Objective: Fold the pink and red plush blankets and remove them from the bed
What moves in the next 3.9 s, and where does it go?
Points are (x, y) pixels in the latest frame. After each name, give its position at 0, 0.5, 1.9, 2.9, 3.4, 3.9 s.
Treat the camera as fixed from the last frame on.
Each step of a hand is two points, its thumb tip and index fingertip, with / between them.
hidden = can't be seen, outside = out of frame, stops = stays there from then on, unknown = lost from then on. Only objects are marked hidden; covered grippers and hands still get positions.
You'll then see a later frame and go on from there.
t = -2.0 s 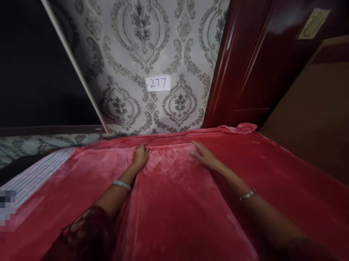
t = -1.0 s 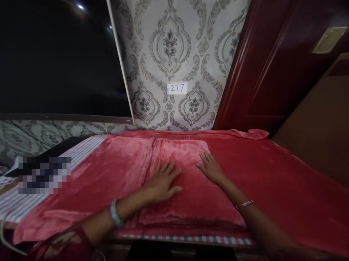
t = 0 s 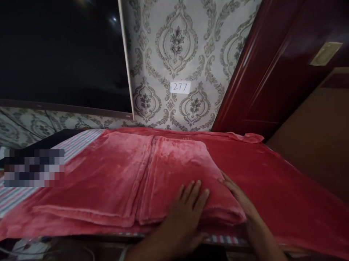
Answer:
pink plush blanket: (148, 174) (149, 178) (98, 186) (105, 179) (113, 163) (168, 144)
left hand: (202, 236)/(207, 192) (203, 213)/(210, 189) (40, 198)/(41, 194) (52, 198)/(53, 191) (54, 171)/(51, 158) (110, 159)/(121, 149)
right hand: (217, 178)/(211, 168) (213, 170)/(211, 164) (130, 145)/(124, 139) (126, 144)/(128, 141) (148, 123)/(153, 120) (215, 145)/(212, 145)

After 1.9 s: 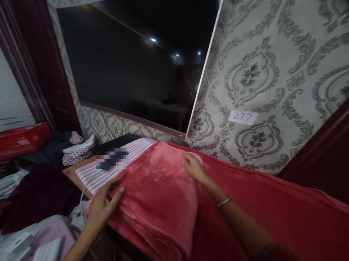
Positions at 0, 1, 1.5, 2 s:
pink plush blanket: (155, 194) (157, 187) (174, 179) (233, 178)
left hand: (125, 188)/(122, 183) (125, 189)/(124, 182) (137, 170)/(135, 157) (173, 173)/(182, 166)
right hand: (184, 162)/(179, 154) (176, 158)/(178, 155) (209, 147)/(213, 145) (313, 206)/(301, 203)

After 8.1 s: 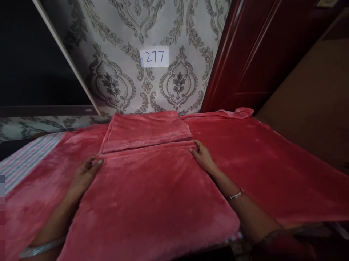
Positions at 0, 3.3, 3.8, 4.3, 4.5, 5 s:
pink plush blanket: (150, 178) hidden hidden (151, 191) (152, 187) (150, 173)

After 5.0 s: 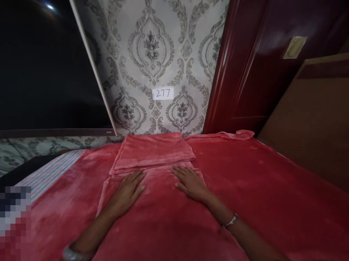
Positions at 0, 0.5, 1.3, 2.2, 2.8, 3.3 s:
left hand: (143, 185)/(147, 174) (127, 173)/(132, 162) (119, 168)/(122, 164) (119, 175)/(123, 167) (115, 173)/(121, 169) (139, 178)/(141, 167)
right hand: (175, 185)/(170, 171) (192, 152)/(191, 146) (190, 159)/(188, 153) (193, 161)/(189, 154) (195, 163)/(188, 159) (180, 167)/(175, 162)

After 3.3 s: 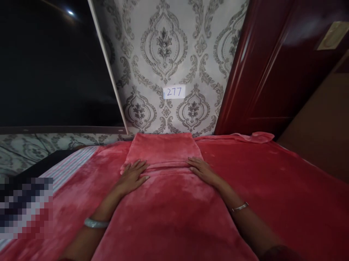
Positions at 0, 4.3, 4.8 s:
pink plush blanket: (166, 190) (166, 173) (166, 180)
left hand: (148, 177)/(150, 166) (140, 135)/(137, 136) unknown
right hand: (189, 168)/(184, 163) (185, 137)/(186, 137) (196, 129)/(198, 126)

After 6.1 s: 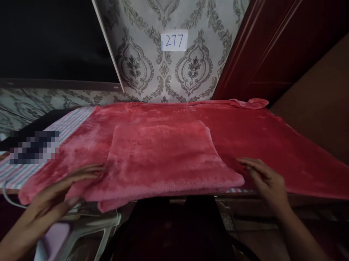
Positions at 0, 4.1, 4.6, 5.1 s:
pink plush blanket: (162, 161) (171, 143) (166, 142) (166, 140)
right hand: (244, 167)/(233, 161) (204, 119)/(206, 124) (203, 118)/(208, 125) (208, 121)/(209, 126)

